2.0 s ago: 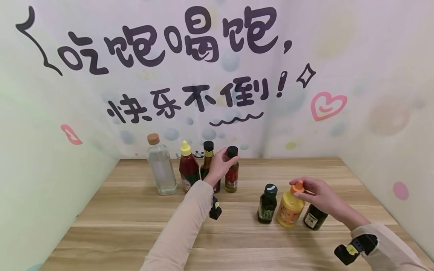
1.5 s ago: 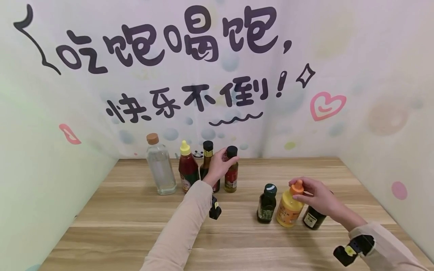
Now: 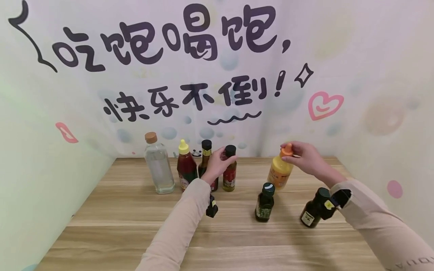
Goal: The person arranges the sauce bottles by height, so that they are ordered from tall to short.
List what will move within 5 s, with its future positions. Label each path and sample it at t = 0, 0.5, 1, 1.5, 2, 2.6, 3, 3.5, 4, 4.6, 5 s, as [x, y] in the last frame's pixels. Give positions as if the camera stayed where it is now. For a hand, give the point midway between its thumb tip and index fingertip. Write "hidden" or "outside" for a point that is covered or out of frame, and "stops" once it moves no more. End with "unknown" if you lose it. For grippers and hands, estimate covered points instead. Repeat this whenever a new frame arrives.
yellow squeeze bottle with orange cap: [280, 169] [265, 164] [254, 172] [250, 175] [250, 175] [251, 175] [251, 176] [252, 172] stops
left hand: [233, 151] [233, 152] [233, 152] [233, 152] [234, 152] [234, 151] [233, 149] [230, 146] [236, 150] [265, 175] [276, 183]
right hand: [280, 153] [264, 148] [251, 155] [247, 159] [247, 159] [248, 160] [251, 157] [264, 148] [290, 151] [315, 173] [317, 187]

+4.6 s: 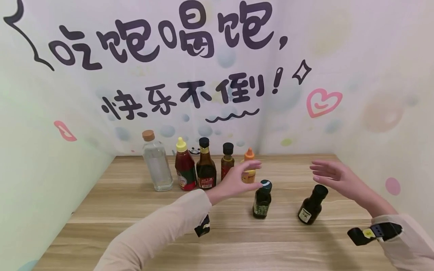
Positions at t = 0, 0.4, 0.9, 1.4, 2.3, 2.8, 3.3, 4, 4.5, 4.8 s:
short dark green bottle with white cap logo: [262, 200] [262, 200] [262, 201] [262, 200] [266, 202] [271, 189] [268, 180] [269, 178] [266, 175] [266, 175]
left hand: [261, 173] [272, 181] [269, 187] [268, 188] [273, 190] [278, 178] [273, 170] [276, 166] [272, 162] [271, 161]
right hand: [312, 170] [314, 184] [313, 190] stops

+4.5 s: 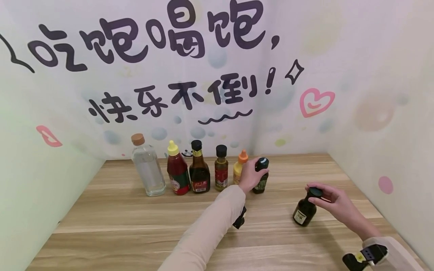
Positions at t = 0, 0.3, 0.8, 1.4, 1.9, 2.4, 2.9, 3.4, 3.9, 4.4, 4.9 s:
small dark bottle with white label: [306, 209] [306, 208] [306, 208] [306, 209] [307, 209] [306, 200] [299, 188] [288, 178] [281, 176] [278, 176] [277, 176]
right hand: [308, 192] [308, 192] [308, 192] [307, 193] [307, 193] [306, 183] [297, 170] [287, 161] [280, 159] [277, 159] [276, 161]

